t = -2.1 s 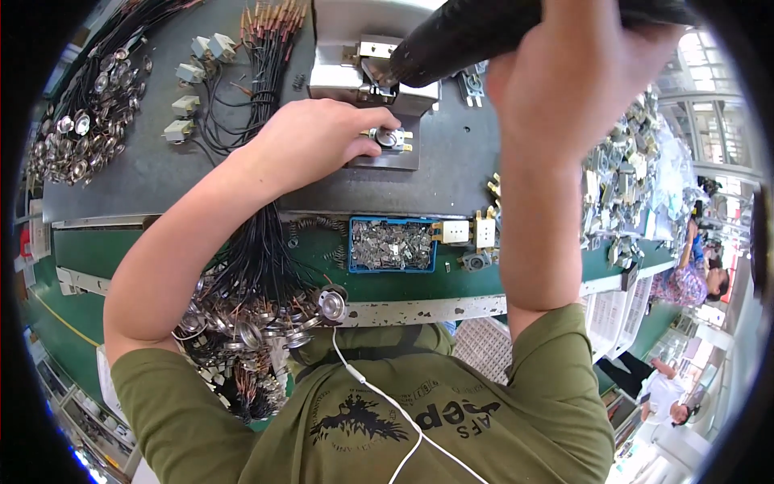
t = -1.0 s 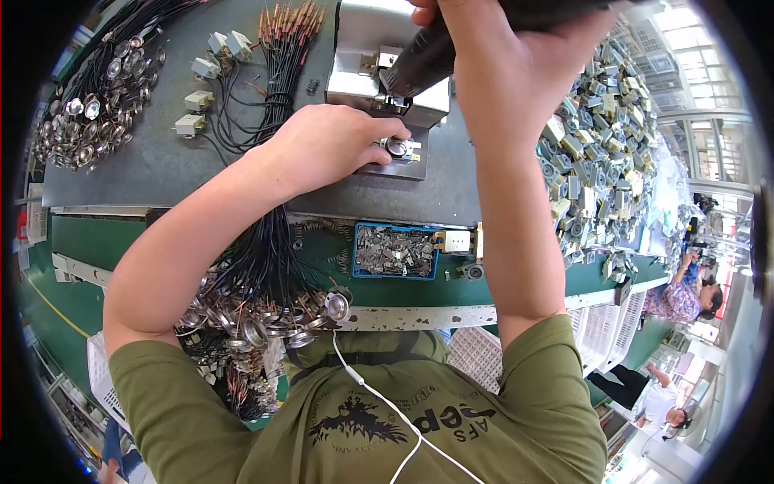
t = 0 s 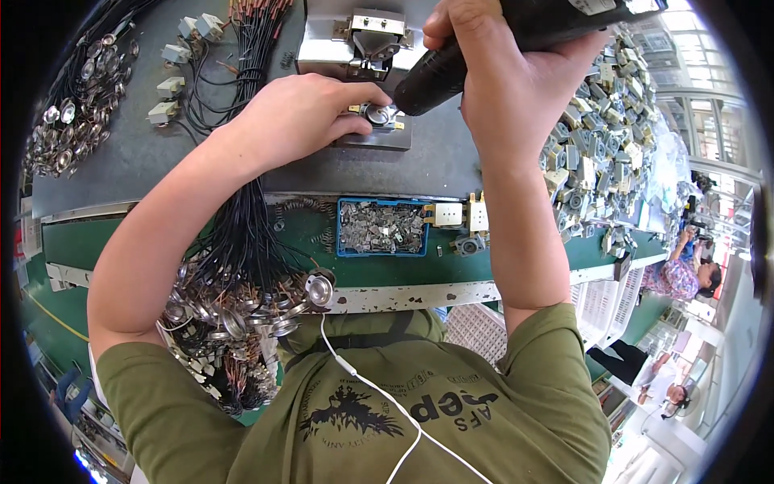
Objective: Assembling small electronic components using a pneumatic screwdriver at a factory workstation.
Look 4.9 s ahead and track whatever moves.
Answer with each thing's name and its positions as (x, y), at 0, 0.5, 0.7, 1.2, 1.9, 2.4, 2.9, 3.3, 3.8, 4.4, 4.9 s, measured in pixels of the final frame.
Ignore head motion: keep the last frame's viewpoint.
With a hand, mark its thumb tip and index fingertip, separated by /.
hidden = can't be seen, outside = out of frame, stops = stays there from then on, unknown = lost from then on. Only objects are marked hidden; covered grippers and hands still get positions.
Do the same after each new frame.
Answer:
black pneumatic screwdriver: (508, 34) (465, 47) (450, 56) (493, 77) outside outside outside outside outside (414, 1) (419, 42)
left hand: (365, 128)/(375, 101) (363, 125)/(376, 98) (366, 127)/(377, 101) (372, 221)/(379, 217) (385, 231)/(394, 218) (371, 226)/(380, 217) (356, 178)/(355, 169) (351, 170)/(348, 160) (353, 175)/(350, 163) (344, 129)/(334, 119) (349, 128)/(348, 119)

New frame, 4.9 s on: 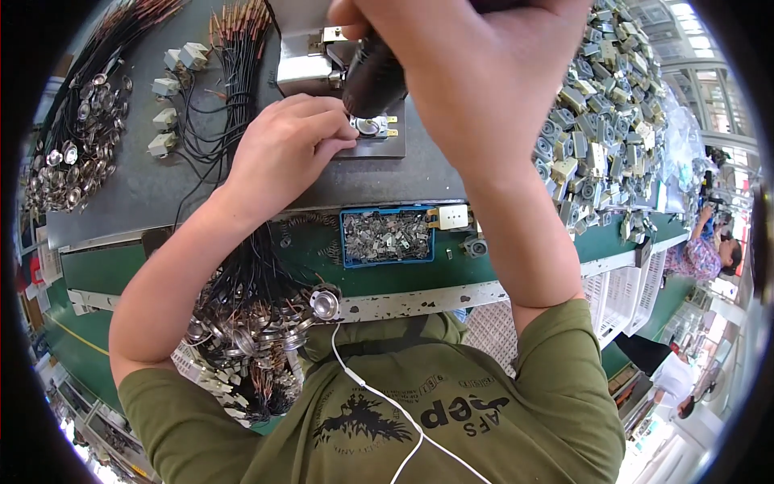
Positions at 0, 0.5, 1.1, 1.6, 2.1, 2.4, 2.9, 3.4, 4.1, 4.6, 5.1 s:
black pneumatic screwdriver: (389, 48) (368, 31) (356, 35) (507, 24) (459, 12) (440, 11) (453, 4) (455, 28) stops
thermostat body with metal disc and lead: (371, 126) (370, 127) (375, 124) (387, 138) (358, 93) (169, 70) stops
bundle of black leads with metal discs: (252, 248) (252, 248) (252, 248) (252, 248) (252, 248) (252, 248) (252, 248) (234, 232) (207, 246) (224, 235) (225, 242)
left hand: (343, 141)/(340, 132) (343, 142)/(339, 134) (350, 134)/(328, 118) (359, 152)/(380, 127) (300, 115)/(298, 83) (169, 66)/(159, 32) (204, 157)/(211, 127) (259, 197)/(216, 185) (202, 193)/(224, 172) (225, 195)/(222, 176) (222, 206)/(222, 193)

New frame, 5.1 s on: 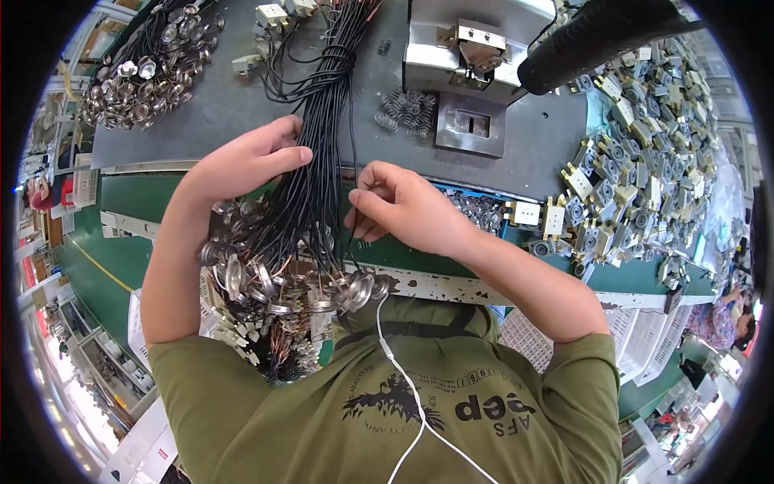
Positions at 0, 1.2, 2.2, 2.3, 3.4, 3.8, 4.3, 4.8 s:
bundle of black leads with metal discs: (312, 179) (313, 223) (332, 170) stops
single black lead with metal disc: (354, 175) (325, 217) (451, 165) (456, 162) (383, 165) (383, 165) (380, 159) (377, 162)
left hand: (308, 151)/(306, 141) (321, 203)/(320, 196) (450, 191)/(470, 159) (452, 187)/(471, 158) (380, 83)/(387, 69) (376, 88)/(383, 74) (387, 43)/(394, 36) (376, 51)/(387, 43)
right hand: (347, 198)/(358, 202) (392, 255)/(364, 222) (471, 169)/(481, 159) (472, 168)/(483, 158) (493, 140)/(477, 112) (474, 155)/(470, 119) outside outside

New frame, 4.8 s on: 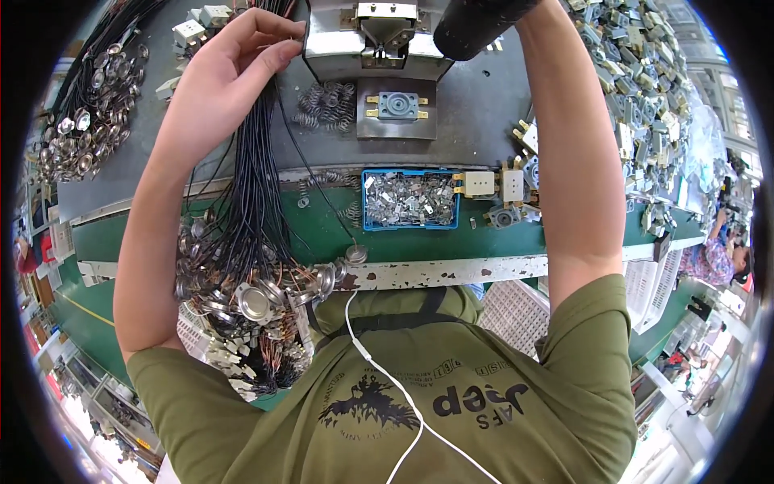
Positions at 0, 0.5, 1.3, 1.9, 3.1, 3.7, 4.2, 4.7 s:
single black lead with metal disc: (305, 163) (308, 160) (365, 157) (408, 161) (389, 131) (384, 117) (391, 121) (391, 140)
left hand: (279, 48)/(293, 36) (232, 60)/(240, 43) (379, 108)/(381, 94) (374, 174)/(379, 144) (347, 143)/(345, 131) (350, 124)/(352, 107) (356, 133)/(361, 124) (355, 147)/(369, 125)
right hand: outside (340, 219)/(344, 192) (395, 188)/(379, 186) (432, 189)/(412, 154) (437, 139)/(434, 103) (429, 103)/(413, 102) (466, 100)/(437, 86) (414, 156)/(411, 111)

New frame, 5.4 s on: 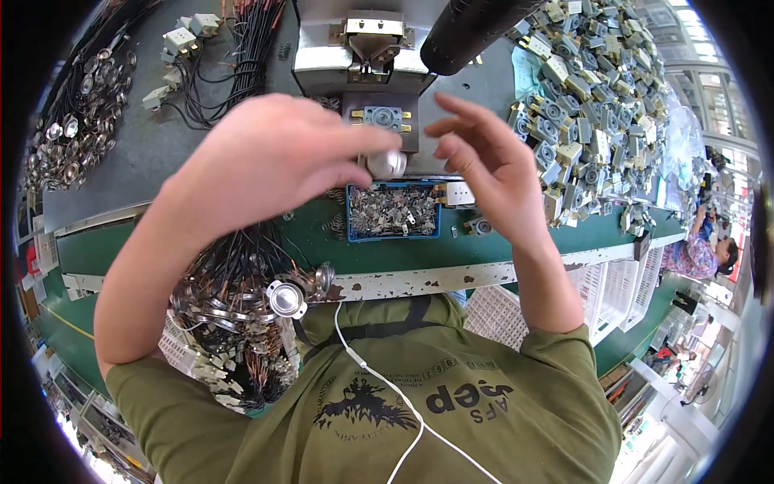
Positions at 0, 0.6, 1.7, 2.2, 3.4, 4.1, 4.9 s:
black pneumatic screwdriver: (478, 24) (506, 19) outside outside (541, 41) (434, 73) (605, 73)
single black lead with metal disc: (360, 160) (360, 114) (378, 122) (374, 124) (372, 121) (368, 115) (337, 126)
left hand: (359, 176)/(379, 143) (371, 131)/(378, 105) (376, 139)/(376, 109) (375, 137)/(371, 113) (374, 130)/(379, 104) (366, 125)/(371, 98) (391, 225)/(389, 224)
right hand: (446, 142)/(437, 98) outside unknown

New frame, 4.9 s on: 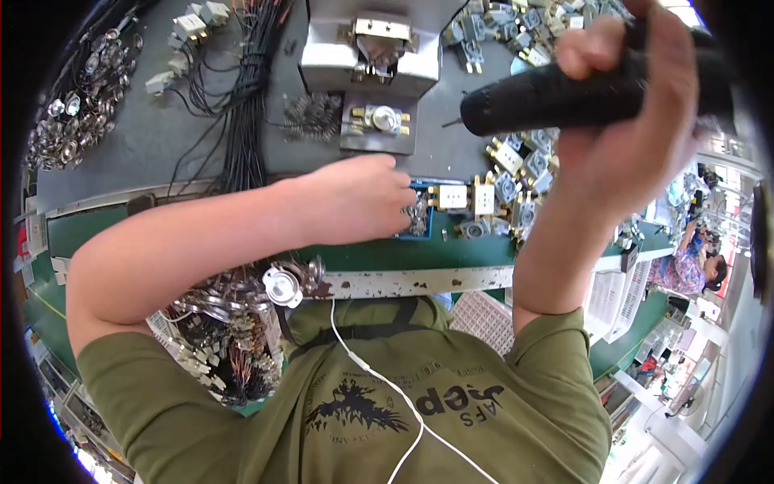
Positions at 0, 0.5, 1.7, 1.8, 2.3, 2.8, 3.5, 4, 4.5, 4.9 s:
black pneumatic screwdriver: (605, 87) outside (547, 38) (553, 51) (474, 20) (417, 32) (535, 0) outside outside outside
grey thermostat body with brass terminals: (383, 120) (383, 120) (390, 118) (392, 119) (383, 124) (391, 121) (388, 125) (387, 121) (225, 2) (225, 2)
single black lead with metal disc: (339, 122) (339, 122) (377, 117) (380, 117) (373, 124) (378, 120) (377, 123) hidden hidden hidden
left hand: (386, 224)/(384, 223) (388, 222)/(404, 219) (366, 133)/(361, 122) (366, 134)/(362, 122) (348, 136)/(352, 126) (361, 130)/(354, 104) (370, 139)/(373, 110) (352, 121)/(368, 98) (283, 43)/(288, 30) (282, 83)/(283, 61)

